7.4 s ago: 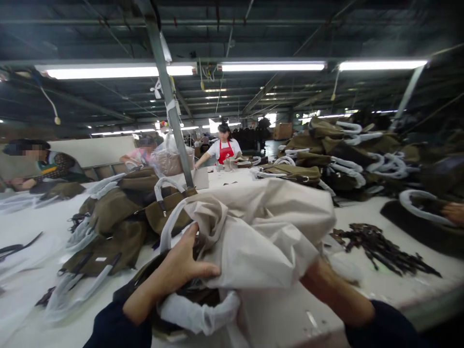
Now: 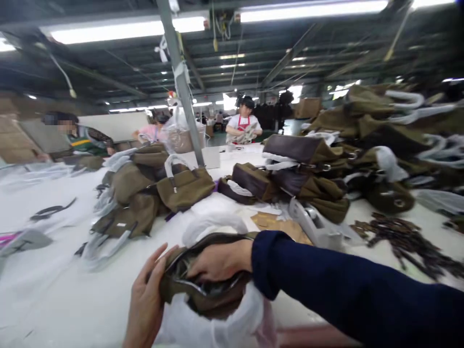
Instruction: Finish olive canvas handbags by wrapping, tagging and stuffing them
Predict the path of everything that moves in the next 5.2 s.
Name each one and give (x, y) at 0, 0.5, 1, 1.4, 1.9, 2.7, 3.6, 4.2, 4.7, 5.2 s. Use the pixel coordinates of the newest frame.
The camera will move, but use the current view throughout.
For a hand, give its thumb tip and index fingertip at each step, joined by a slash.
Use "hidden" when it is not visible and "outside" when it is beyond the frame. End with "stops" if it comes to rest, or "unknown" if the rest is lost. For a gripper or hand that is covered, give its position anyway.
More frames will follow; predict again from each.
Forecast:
olive canvas handbag with white-wrapped handles: (210, 285) (217, 272) (219, 269) (224, 267) (247, 270) (277, 271) (261, 273) (252, 290) (263, 296) (261, 300)
left hand: (169, 254)/(169, 246) (171, 236)/(172, 232) (174, 231)/(173, 227) (177, 232)/(169, 226) (252, 263)/(258, 253) (292, 264)/(273, 262) (235, 248)/(219, 256) (212, 235)/(214, 235) (233, 265)/(237, 250) (234, 264)/(233, 248)
right hand: (196, 285)/(189, 289) (237, 256)/(233, 258) (263, 254)/(249, 260) (282, 237)/(283, 241) (266, 242)/(274, 257) (289, 239)/(294, 259) (306, 236)/(316, 248) (314, 293)/(302, 290) (281, 256)/(270, 235) (264, 255)/(256, 235)

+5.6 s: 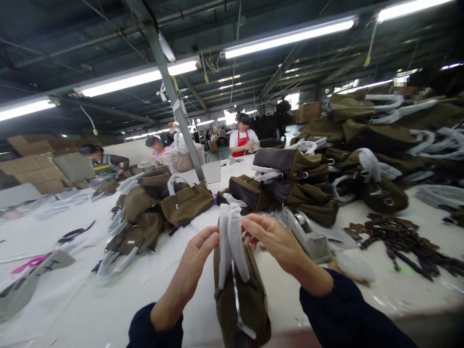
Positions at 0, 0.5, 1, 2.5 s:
olive canvas handbag with white-wrapped handles: (241, 290) (218, 298) (211, 283) (210, 282)
left hand: (219, 235)/(227, 230) (223, 227)/(233, 218) (201, 227)/(199, 216) (196, 238)/(203, 234)
right hand: (242, 224)/(239, 233) (235, 227)/(238, 224) (234, 222)/(234, 221) (223, 225)/(219, 224)

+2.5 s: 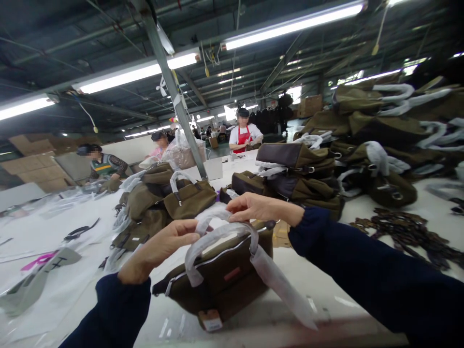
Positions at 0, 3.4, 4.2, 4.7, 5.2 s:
olive canvas handbag with white-wrapped handles: (219, 278) hidden (190, 274) stops
bunch of narrow white tissue strips: hidden hidden (249, 208) (269, 232) (280, 250)
right hand: (230, 221)/(226, 220) (248, 214)/(248, 212) (253, 193)/(255, 199) (274, 227)/(277, 233) (306, 240)/(307, 248)

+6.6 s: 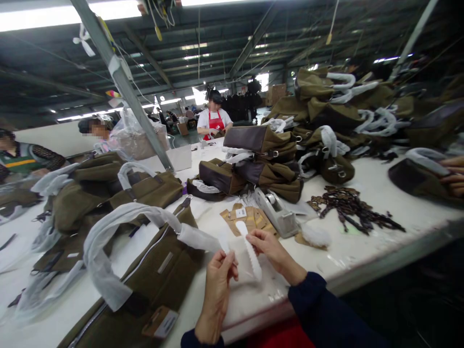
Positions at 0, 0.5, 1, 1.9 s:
bunch of narrow white tissue strips: (248, 254) (236, 263) (230, 259) (245, 221)
left hand: (236, 253)/(235, 260) (241, 253)/(239, 260) (228, 257)/(223, 268) (244, 255)/(231, 241)
right hand: (246, 236)/(250, 244) (234, 252)/(236, 259) (237, 242)/(244, 249) (250, 228)/(250, 235)

